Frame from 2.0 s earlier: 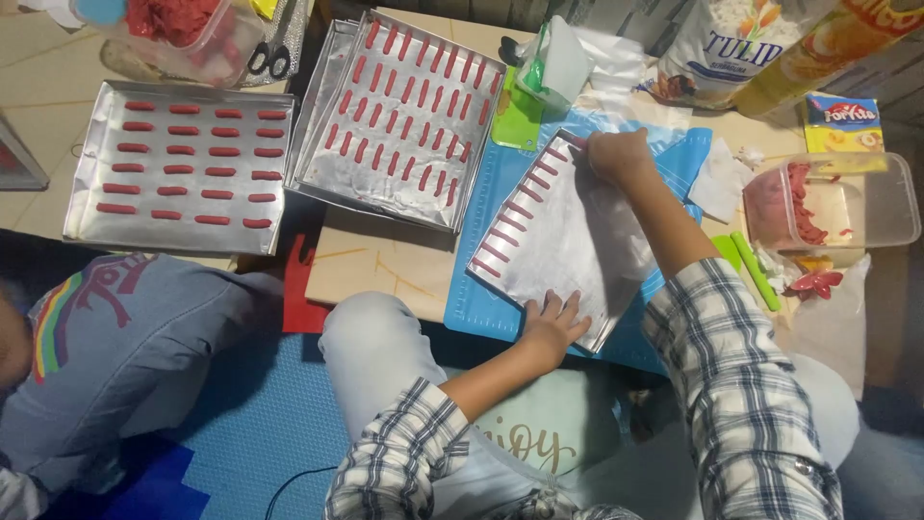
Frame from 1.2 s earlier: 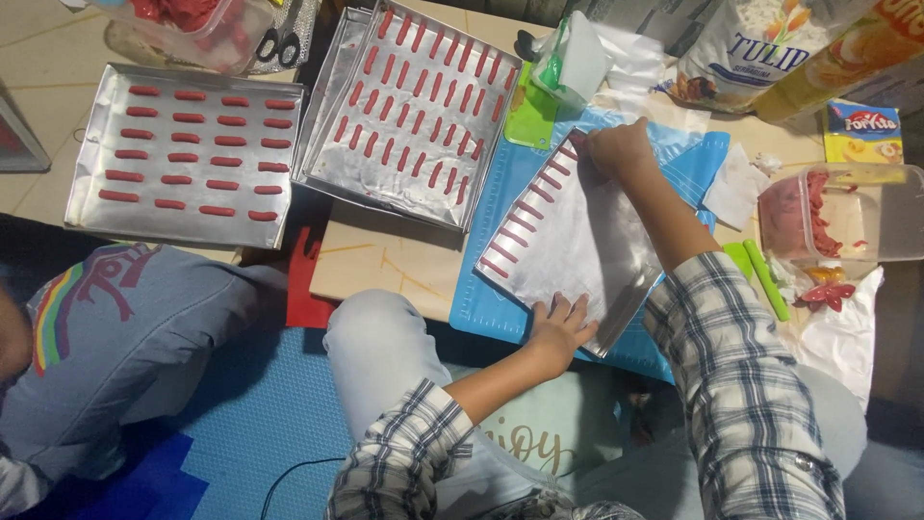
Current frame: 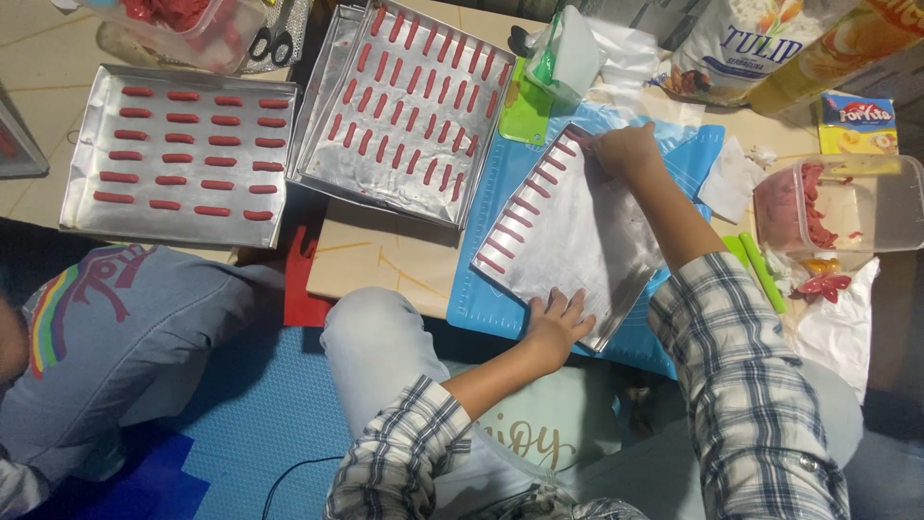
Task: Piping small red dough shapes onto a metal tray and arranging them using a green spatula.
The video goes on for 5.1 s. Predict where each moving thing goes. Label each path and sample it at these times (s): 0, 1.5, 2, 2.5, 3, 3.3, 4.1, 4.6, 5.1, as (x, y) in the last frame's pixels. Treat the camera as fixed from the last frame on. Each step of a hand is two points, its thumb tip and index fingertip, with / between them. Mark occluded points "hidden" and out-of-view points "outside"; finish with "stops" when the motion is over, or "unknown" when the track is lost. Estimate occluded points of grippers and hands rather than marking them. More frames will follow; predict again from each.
metal baking tray with one row of red dough strips: (572, 237) (572, 237) (572, 237) (593, 241) (615, 186) (577, 139) (599, 122) (522, 92) (519, 104)
clear piping bag of red dough: (621, 199) (676, 341) (686, 333) (682, 328) (663, 300) stops
red silicone spatula: hidden (692, 249) (692, 249) (692, 249) (695, 254) (696, 258) (822, 273) (786, 384) (657, 360)
left hand: (536, 352)/(589, 318) (543, 320)/(569, 316) (474, 246)/(463, 230) (511, 251)/(501, 252) (531, 296)/(531, 250) (534, 292)/(533, 250) (519, 254)/(537, 233) (518, 245)/(518, 211) (510, 269)/(511, 211)
right hand: (602, 149)/(601, 145) (667, 303)/(674, 306) (691, 297)/(699, 303) (687, 290)/(694, 286) (694, 298)/(715, 257) (691, 293)/(693, 272) (838, 315)/(827, 289) (816, 435)/(797, 415) (701, 409)/(647, 363)

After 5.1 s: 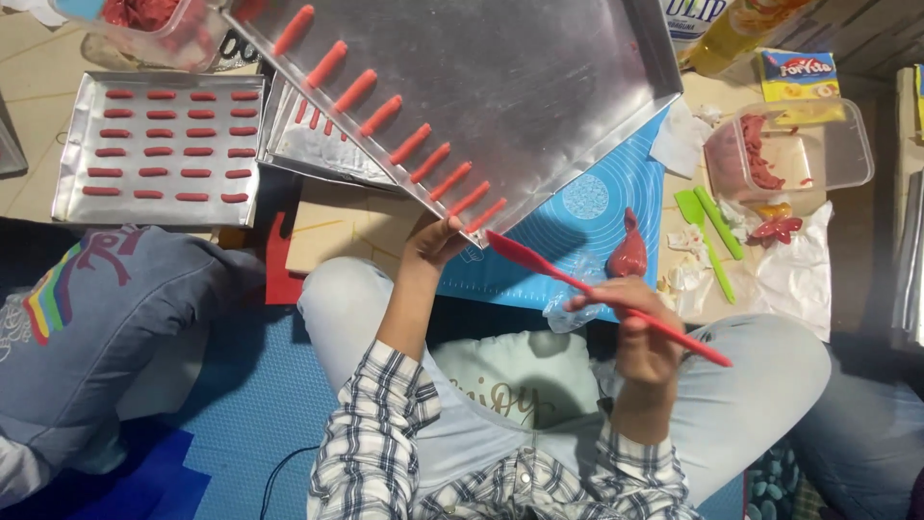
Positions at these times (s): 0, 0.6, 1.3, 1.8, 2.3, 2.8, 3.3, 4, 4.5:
metal baking tray with one row of red dough strips: (469, 72) (471, 86) (471, 83) (473, 82) (500, 84) (478, 86) (456, 88) (461, 86) (466, 84)
red silicone spatula: (599, 295) (584, 290) (566, 282) (572, 280) (590, 271) (593, 283) (563, 294) (572, 284) (581, 268)
left hand: (467, 229)/(468, 176) (460, 239)/(463, 174) (469, 240)/(463, 180) (472, 240)/(470, 189) (481, 232)/(480, 179) (486, 239)/(469, 179) (472, 242)/(456, 166) (476, 232)/(467, 195) (483, 238)/(467, 180)
right hand: (627, 326)/(583, 293) (600, 317)/(563, 284) (571, 293)/(540, 277) (575, 292)/(543, 275) (610, 291)/(571, 269) (615, 304)/(581, 284) (561, 305)/(543, 295) (564, 303)/(558, 286) (572, 283)/(563, 263)

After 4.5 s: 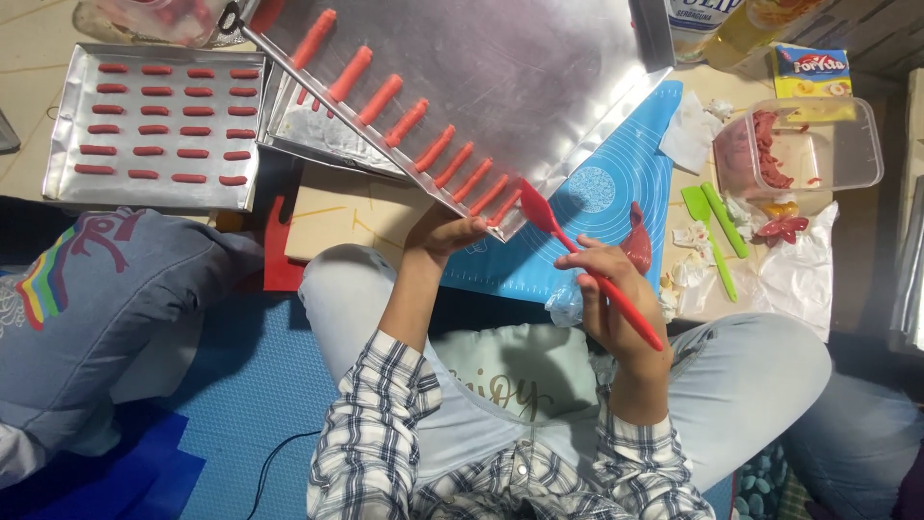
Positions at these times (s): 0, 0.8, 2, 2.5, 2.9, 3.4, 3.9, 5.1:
metal baking tray with one row of red dough strips: (469, 69) (484, 75) (495, 81) (501, 83) (512, 83) (516, 83) (528, 87) (548, 87)
red silicone spatula: (585, 263) (596, 257) (579, 249) (576, 254) (572, 251) (583, 237) (580, 231) (567, 220)
left hand: (483, 230)/(469, 170) (486, 227)/(480, 161) (501, 235)/(504, 175) (488, 238)/(494, 189) (496, 234)/(501, 191) (501, 237)/(506, 193) (513, 237)/(519, 184) (522, 239)/(518, 175)
right hand: (578, 279)/(569, 258) (590, 273)/(577, 248) (577, 271)/(562, 243) (572, 276)/(557, 250) (565, 270)/(551, 245) (579, 259)/(567, 230) (578, 255)/(563, 227) (558, 242)/(547, 213)

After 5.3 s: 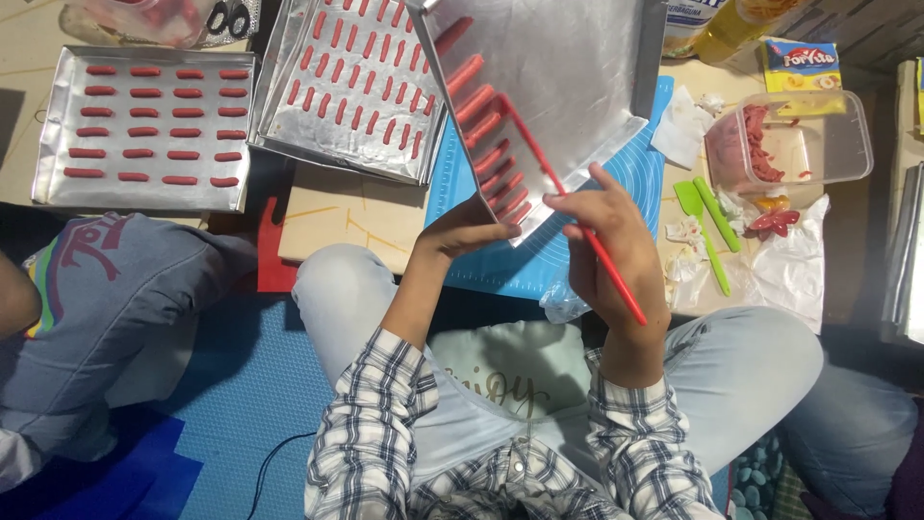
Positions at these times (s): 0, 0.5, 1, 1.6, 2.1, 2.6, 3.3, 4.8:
metal baking tray with one row of red dough strips: (540, 79) (547, 82) (561, 85) (566, 84) (569, 85) (567, 86) (445, 53) (571, 184)
clear piping bag of red dough: (563, 300) (563, 300) (563, 300) (563, 300) (563, 300) (563, 300) (563, 300) (656, 334)
red silicone spatula: (570, 205) (579, 202) (584, 195) (597, 171) (575, 174) (595, 150) (587, 228) hidden
left hand: (517, 228)/(506, 148) (515, 235)/(502, 149) (535, 235)/(505, 131) (526, 246)/(503, 143) (530, 242)/(484, 103) (524, 234)/(487, 103) (456, 168)/(448, 127) (458, 203)/(470, 192)
right hand: (563, 228)/(551, 199) (573, 225)/(561, 197) (578, 217)/(564, 194) (587, 205)/(576, 170) (560, 206)/(557, 181) (583, 174)/(577, 150) (590, 252)/(585, 223) (656, 274)/(636, 249)

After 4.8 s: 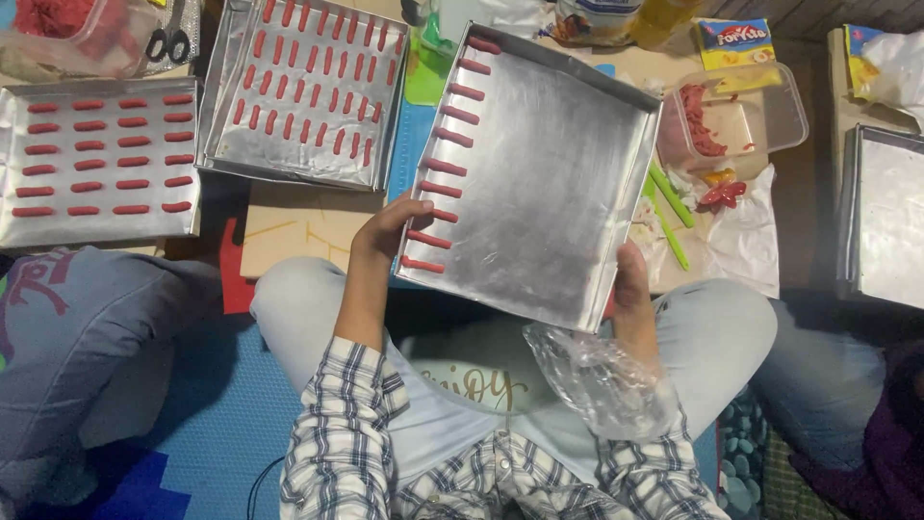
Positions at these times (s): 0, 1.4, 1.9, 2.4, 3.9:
metal baking tray with one row of red dough strips: (531, 176) (503, 106) (520, 145) stops
clear piping bag of red dough: (614, 311) (598, 275) (616, 272) (581, 237) (546, 222)
left hand: (422, 205)/(433, 193) (441, 189)/(428, 139) (455, 189)/(444, 166) (542, 267)/(551, 248) (517, 256)/(531, 264)
right hand: (625, 257)/(606, 235) (597, 205)/(575, 194) (612, 205)/(582, 202) (576, 166)/(550, 165) (538, 206)/(525, 200)

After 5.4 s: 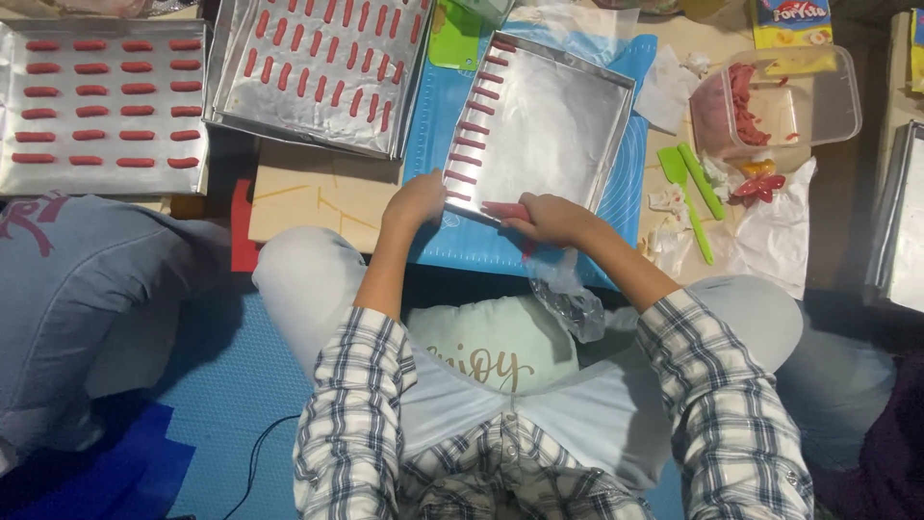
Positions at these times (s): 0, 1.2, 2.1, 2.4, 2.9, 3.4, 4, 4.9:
left hand: (445, 193)/(438, 192) (432, 175)/(429, 167) stops
right hand: (505, 219)/(525, 216) (501, 212)/(514, 205) (517, 209)/(516, 200) (512, 209)/(517, 202) (516, 209)/(518, 203) (517, 213)/(521, 206) (522, 214)/(526, 208) (533, 216)/(530, 211)

